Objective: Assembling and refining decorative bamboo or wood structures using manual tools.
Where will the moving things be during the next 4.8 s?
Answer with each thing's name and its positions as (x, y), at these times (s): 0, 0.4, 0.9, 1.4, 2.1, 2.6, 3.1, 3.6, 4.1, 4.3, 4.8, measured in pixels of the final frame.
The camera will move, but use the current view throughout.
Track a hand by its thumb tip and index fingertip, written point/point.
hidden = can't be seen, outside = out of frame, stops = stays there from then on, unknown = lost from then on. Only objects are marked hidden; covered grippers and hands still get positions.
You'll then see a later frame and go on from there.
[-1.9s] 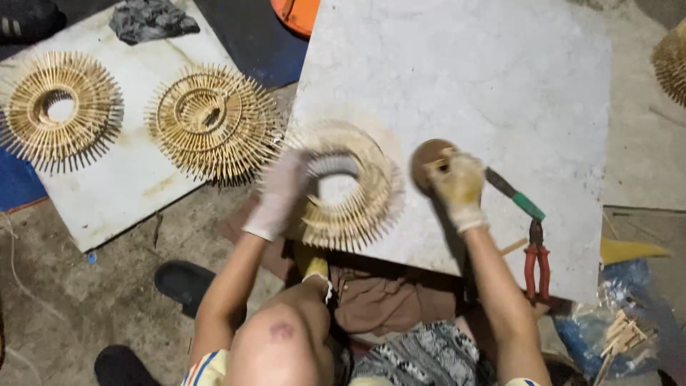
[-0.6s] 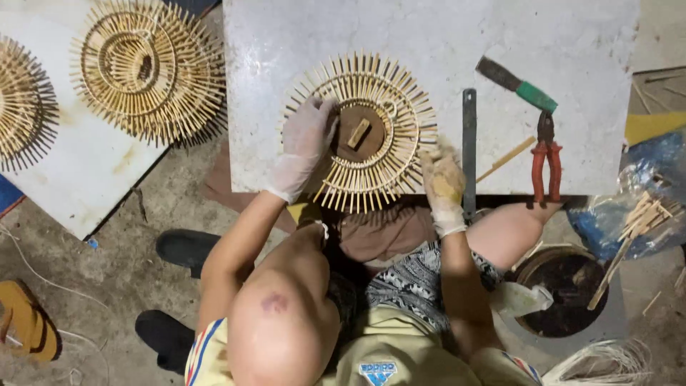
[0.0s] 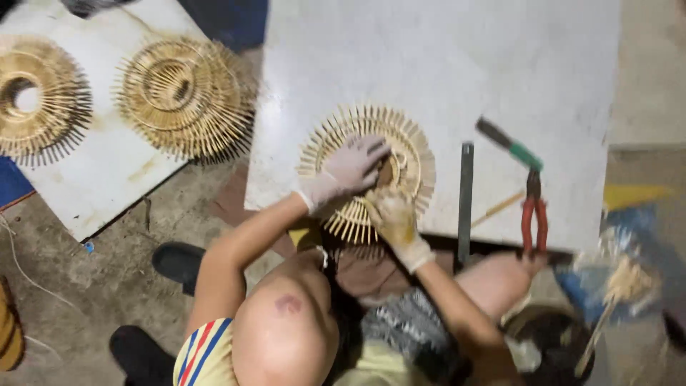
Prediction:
round bamboo sunburst frame: (367, 175) (350, 169) (356, 169) (349, 171) (350, 173) (349, 173) (348, 174) (346, 171) (342, 168) stops
brown wooden disc with handle: (368, 174) (355, 170) (359, 169) (351, 171) (351, 173) (350, 174) (349, 174) (346, 171) stops
flat dark metal bar: (465, 202) (465, 202) (473, 191) (429, 239) (426, 233) (418, 231) (416, 213) (421, 226) (420, 225) (423, 231) (419, 227)
left hand: (375, 175)/(387, 145) (362, 174)/(374, 143) (370, 172)/(382, 148) (368, 185)/(370, 149) (365, 182)/(357, 143) (360, 186)/(363, 152) (359, 184)/(360, 150) (363, 187)/(367, 149) (359, 172)/(355, 141) (364, 180)/(361, 139) (363, 177)/(358, 141)
right hand: (366, 201)/(368, 195) (454, 193)/(481, 183) (478, 183)/(479, 190) (420, 223)/(416, 215) (416, 216)/(421, 192) (411, 209)/(418, 189) (410, 193)/(405, 181) (410, 208)/(415, 185) (410, 209)/(413, 185) (416, 213)/(421, 193) (411, 210)/(413, 188)

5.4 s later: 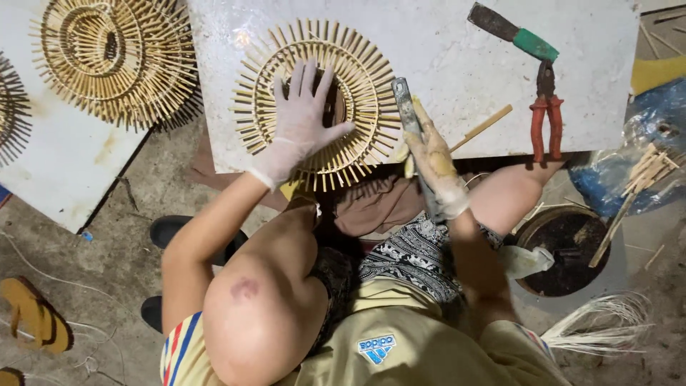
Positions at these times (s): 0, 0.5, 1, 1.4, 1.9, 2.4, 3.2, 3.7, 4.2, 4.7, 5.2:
flat dark metal bar: (418, 150) (413, 125) (428, 162) (415, 181) (412, 171) (431, 154) (421, 147) (416, 149) (427, 135) (434, 153) (415, 153)
left hand: (352, 128)/(333, 63) (348, 138)/(344, 77) (344, 132)/(335, 70) (353, 133)/(348, 81) (343, 122)/(349, 87) (353, 133)/(347, 80) (355, 135)/(344, 81) (351, 159)/(350, 100) (352, 155)/(350, 97) (355, 138)/(344, 74) (356, 131)/(340, 73)
right hand: (408, 126)/(420, 105) (413, 126)/(405, 100) (422, 159)/(429, 126) (408, 167)/(417, 134) (400, 149)/(404, 118) (425, 134)/(433, 106) (406, 127)/(412, 102) (409, 126)/(413, 100) (413, 115)/(418, 85) (422, 137)/(427, 106) (404, 132)/(410, 100)

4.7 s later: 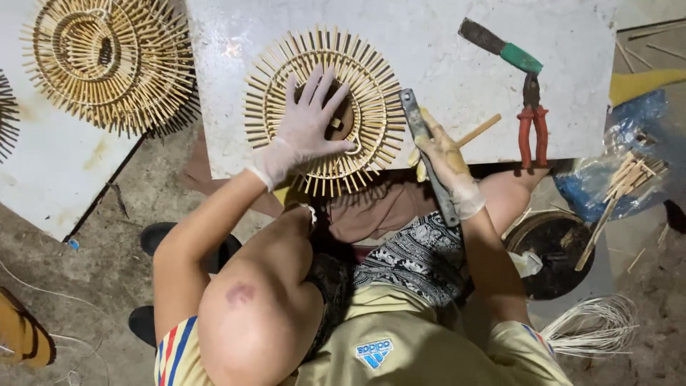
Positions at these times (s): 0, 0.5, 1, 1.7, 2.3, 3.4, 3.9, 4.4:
round bamboo sunburst frame: (325, 110) (321, 110) (320, 106) (313, 100) stops
brown wooden disc with handle: (326, 112) (324, 111) (321, 107) (315, 101) stops
flat dark metal bar: (429, 158) (411, 157) (411, 154) (410, 153) (407, 162) (403, 154) (399, 158) (407, 143)
left hand: (352, 143)/(341, 81) (353, 136)/(337, 80) (352, 140)/(342, 81) (346, 116)/(326, 62) (332, 103)/(318, 59) (327, 100)/(326, 64) (322, 93)/(314, 57) (326, 98)/(322, 64)
right hand: (417, 142)/(421, 112) (399, 137)/(404, 106) (405, 129)/(412, 102) (398, 132)/(401, 104) (400, 143)/(408, 117) (392, 130)/(396, 101) (385, 136)/(391, 106) (390, 117)/(394, 90)

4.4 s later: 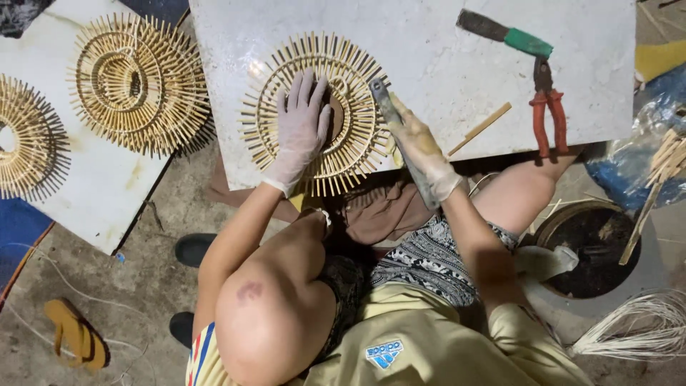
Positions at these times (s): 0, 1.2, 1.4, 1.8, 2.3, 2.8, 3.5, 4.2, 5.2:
round bamboo sunburst frame: (317, 114) (318, 115) (319, 116) (319, 116) (320, 105) (331, 120) (361, 129) (365, 145) (370, 124)
brown wooden disc with handle: (318, 116) (321, 117) (321, 119) (322, 117) (323, 107) (333, 121) (363, 132) (365, 146) (374, 127)
flat dark metal bar: (405, 144) (406, 165) (395, 180) (403, 136) (409, 160) (455, 92) (442, 77) stops
left hand: (328, 108)/(322, 76) (346, 136)/(338, 85) (345, 127)/(340, 87) (344, 126)/(343, 88) (343, 113)/(338, 74) (341, 125)/(313, 83) (322, 114)/(316, 98) (314, 125)/(310, 107) (312, 135)/(305, 116)
right hand: (390, 120)/(393, 93) (414, 162)/(408, 136) (413, 179)/(388, 163) (416, 134)/(405, 111) (409, 152)/(401, 131) (464, 94)/(461, 60) (347, 81)/(351, 65) (332, 95)/(350, 88) (385, 82)/(391, 61)

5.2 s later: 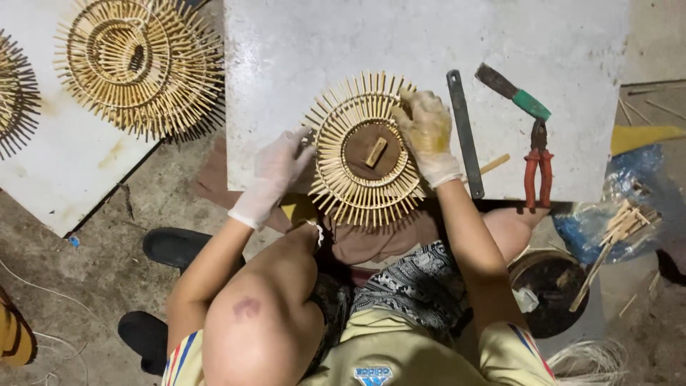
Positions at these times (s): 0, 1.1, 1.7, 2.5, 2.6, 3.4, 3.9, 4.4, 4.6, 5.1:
round bamboo sunburst frame: (371, 148) (370, 135) (372, 147) (358, 130) (358, 129) (363, 127) (358, 127) (363, 125) (362, 111) (338, 120)
brown wooden disc with handle: (374, 151) (373, 135) (375, 149) (356, 132) (358, 131) (362, 132) (360, 131) (362, 127) (361, 114) (338, 122)
left hand: (313, 149)/(307, 128) (313, 176)/(301, 145) (328, 178)/(308, 140) (304, 134)/(298, 104) (304, 135)/(300, 104) (303, 131)/(296, 91) (290, 112)/(272, 82) (304, 98)/(298, 75) (292, 83)/(285, 60) (347, 136)/(356, 110)
right hand: (391, 111)/(401, 93) (410, 71)/(417, 83) (360, 92)/(387, 88) (437, 99)/(444, 98) (422, 107)/(427, 102) (416, 113)/(421, 101) (417, 108)/(425, 93) (440, 122)/(448, 108) (444, 141)/(452, 128) (474, 151)/(484, 140)

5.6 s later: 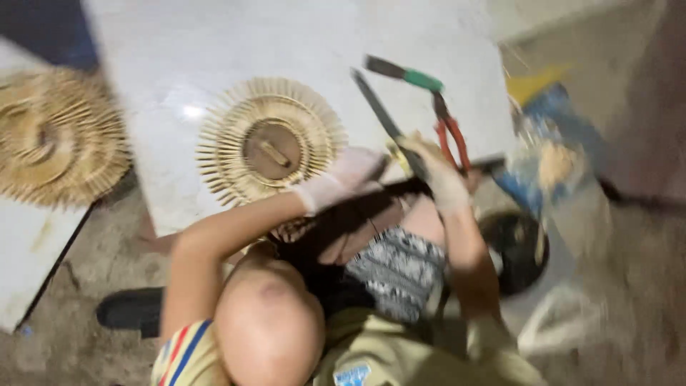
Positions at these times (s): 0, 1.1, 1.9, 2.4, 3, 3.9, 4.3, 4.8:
round bamboo sunburst frame: (272, 147) (293, 146) (285, 147) (284, 146) (287, 146) (284, 149) stops
brown wooden disc with handle: (272, 151) (292, 141) (284, 145) (284, 145) (287, 149) (285, 152) stops
flat dark metal bar: (390, 127) (375, 174) (372, 163) (374, 160) (375, 157) (360, 209) (362, 201) (384, 150)
flat bamboo stick: hidden (328, 183) (344, 165) (349, 157) (352, 150) (354, 175) (363, 169) (355, 152)
left hand: (382, 185)/(376, 170) (316, 172)/(314, 165) (310, 175)/(313, 144) (312, 161)/(311, 138) (295, 156)/(294, 130) (295, 152)/(283, 124) (295, 153)/(282, 125) (296, 160)/(294, 130)
right hand: (408, 139)/(394, 143) (372, 171)/(368, 159) (375, 173)/(380, 181) (370, 174)/(367, 170) (371, 166)/(372, 156) (363, 189)/(349, 210) (363, 187)/(350, 206) (377, 156)/(390, 163)

